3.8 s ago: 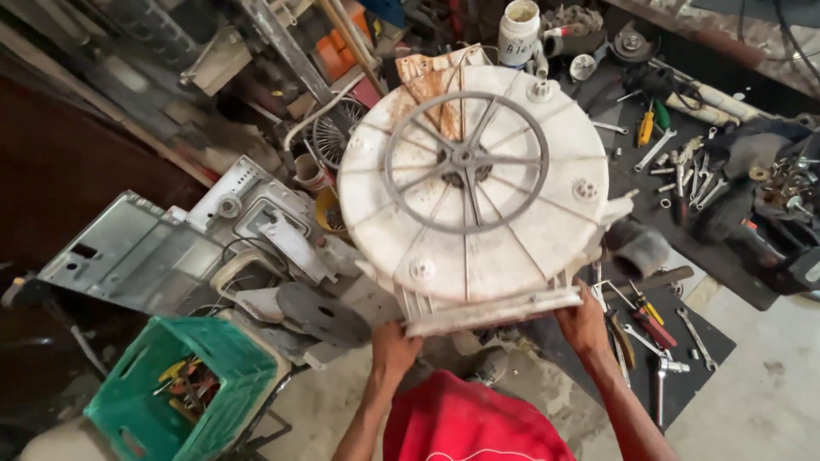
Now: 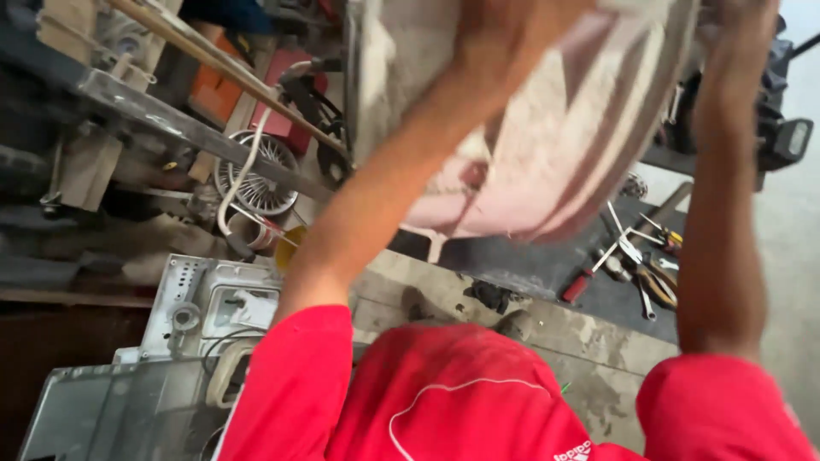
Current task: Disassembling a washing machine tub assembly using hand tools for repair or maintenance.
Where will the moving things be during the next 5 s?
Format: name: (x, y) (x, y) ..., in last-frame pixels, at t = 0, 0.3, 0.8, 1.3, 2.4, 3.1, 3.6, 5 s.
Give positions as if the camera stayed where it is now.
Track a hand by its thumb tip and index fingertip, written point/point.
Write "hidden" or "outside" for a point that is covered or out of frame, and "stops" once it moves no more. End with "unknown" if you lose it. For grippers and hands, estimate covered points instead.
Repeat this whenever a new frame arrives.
white plastic washing machine tub: hidden (504, 117) (454, 102) (451, 59) (426, 47) (575, 49) (517, 58) (564, 49)

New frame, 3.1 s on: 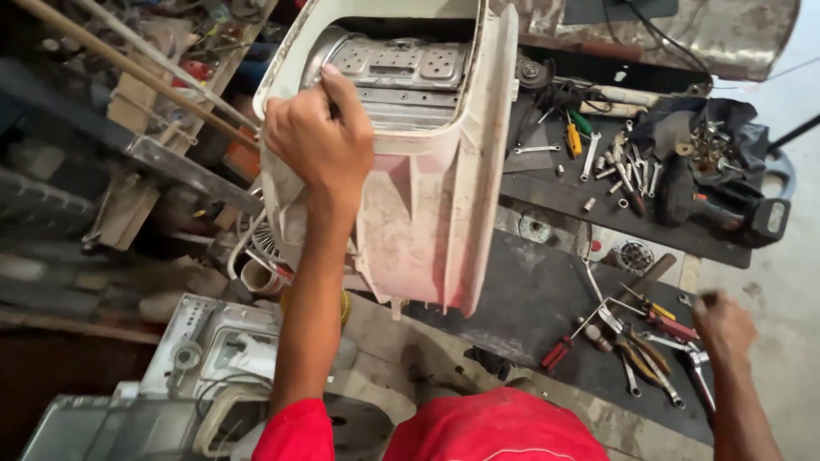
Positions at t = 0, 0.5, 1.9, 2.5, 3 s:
white plastic washing machine tub: (391, 147) (371, 154) (444, 143) (470, 145) (495, 139)
left hand: (333, 73)/(345, 120) (332, 73)/(359, 118) (353, 229)/(355, 218) (476, 239)/(467, 243) outside
right hand: (699, 305)/(703, 303) (492, 255)/(514, 255) (606, 182)/(612, 162) (622, 71)/(613, 67) (685, 57)/(684, 92)

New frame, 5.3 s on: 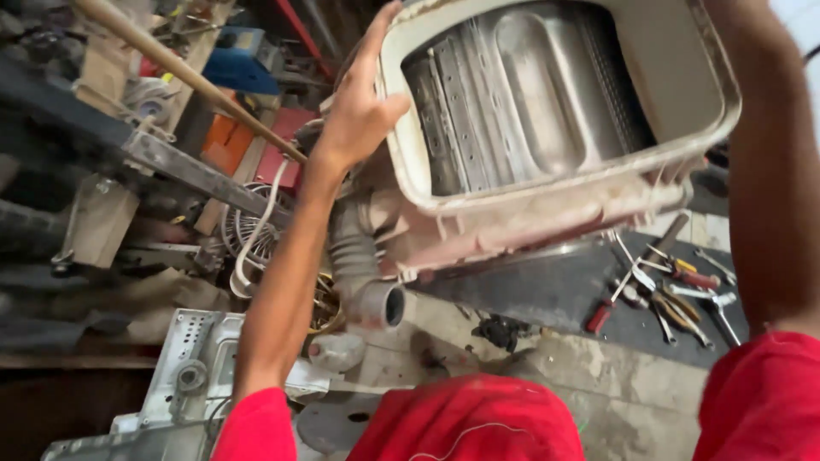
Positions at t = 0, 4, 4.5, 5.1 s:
white plastic washing machine tub: (538, 134) (566, 209) (535, 222) (511, 244)
left hand: (393, 105)/(393, 12) (419, 111)/(404, 125) (395, 119)/(371, 134) (391, 138)/(360, 150)

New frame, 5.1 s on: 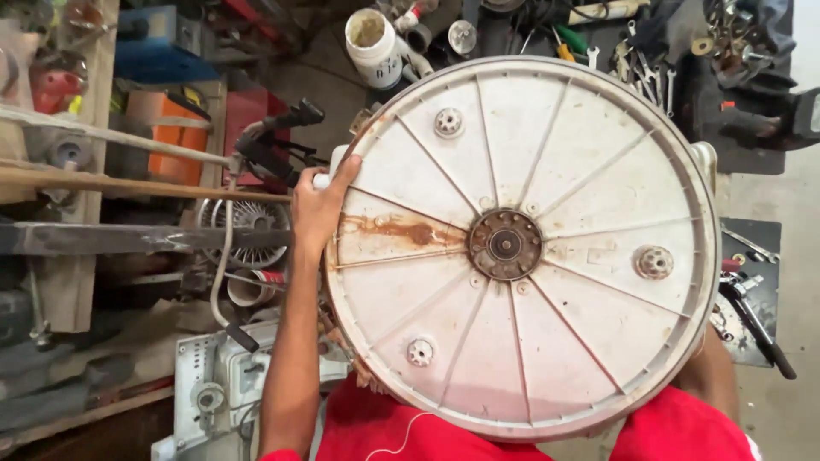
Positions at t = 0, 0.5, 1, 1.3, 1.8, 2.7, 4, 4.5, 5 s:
white plastic washing machine tub: (519, 247) (517, 268) (486, 270) (514, 280) (540, 273) (541, 277) (520, 266) (426, 264) (461, 267)
left hand: (361, 163)/(331, 173) (377, 186)/(340, 158) (512, 298)/(515, 232) (525, 307)/(528, 246) (553, 286)/(525, 242) (507, 251)/(505, 242) (421, 255)/(398, 235) (302, 320)/(306, 310) (367, 319)/(360, 298)
right hand: (777, 136)/(771, 130) (798, 298)/(794, 283) (651, 452)/(648, 440) (690, 392)/(683, 385) (706, 315)/(700, 306) (658, 338)/(648, 330) (681, 360)/(677, 348) (736, 358)/(731, 349) (649, 364)/(645, 353)

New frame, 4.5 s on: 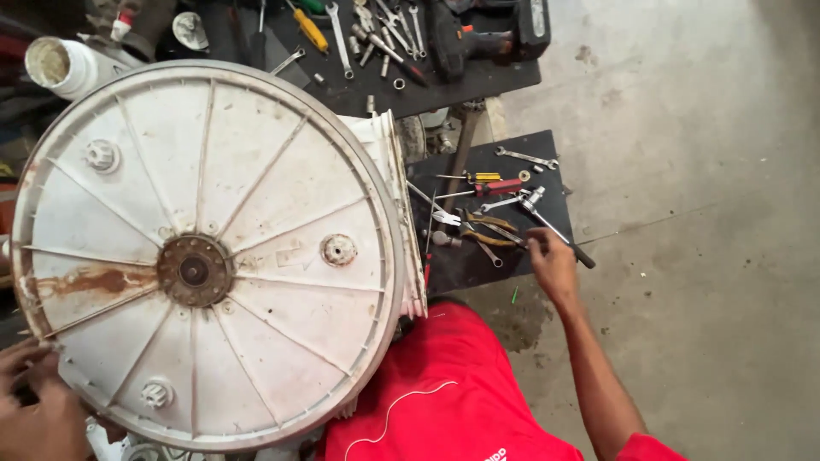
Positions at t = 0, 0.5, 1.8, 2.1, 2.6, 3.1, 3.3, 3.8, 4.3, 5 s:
white plastic washing machine tub: (211, 256) (214, 255) (214, 241) (228, 250) (231, 243) (226, 240) (217, 241) (202, 257) (107, 322) (104, 322)
yellow-handled pliers: (477, 227) (477, 227) (426, 108) (390, 83) (386, 74) (386, 74) (386, 74) hidden hidden hidden
small ratchet wrench with dark red handle: (401, 61) (401, 61) (401, 61) (401, 61) (401, 61) (396, 1) outside (308, 44) (253, 203) (254, 219)
left hand: (52, 364)/(48, 355) (85, 349)/(59, 334) (121, 343)/(95, 344) (142, 338)/(120, 344) (146, 332)/(124, 339) (150, 327)/(124, 329) (142, 328)/(109, 331) (132, 330)/(92, 330) (113, 430)/(88, 425) (73, 396)/(52, 390)
right hand: (533, 243)/(531, 236) (458, 275)/(457, 265) (434, 123)/(429, 93) (400, 96)/(392, 68) (392, 37)/(395, 31) (393, 23)/(395, 18) outside (264, 98)/(235, 40) (186, 262)/(186, 224) (189, 265)/(198, 248)

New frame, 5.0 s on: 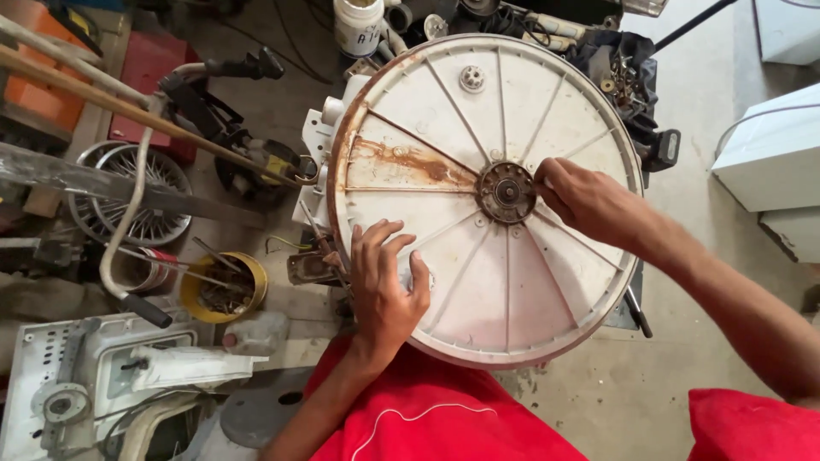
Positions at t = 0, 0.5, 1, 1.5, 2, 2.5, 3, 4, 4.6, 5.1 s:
white plastic washing machine tub: (484, 201) (485, 197) (481, 201) (497, 214) stops
small ratchet wrench with dark red handle: (543, 187) (549, 188) (581, 170) (562, 224) (542, 154) (525, 184) (536, 225) (557, 225) (546, 217) (534, 203)
left hand: (414, 250)/(414, 236) (410, 248)/(412, 234) (417, 247)/(417, 234) (530, 193)/(532, 180) (517, 210)/(512, 198) (508, 207)/(510, 193) (516, 198)/(526, 185) (521, 217)/(540, 192) (531, 229)/(546, 199) (524, 230)/(520, 189)
right hand: (542, 192)/(545, 184) (536, 194)/(544, 185) (547, 197)/(549, 194) (533, 197)/(549, 165) (553, 186)/(534, 175) (554, 191)/(542, 189) (539, 228)/(548, 239) (565, 235)/(563, 223) (563, 239)/(565, 229) (557, 214)/(562, 212)

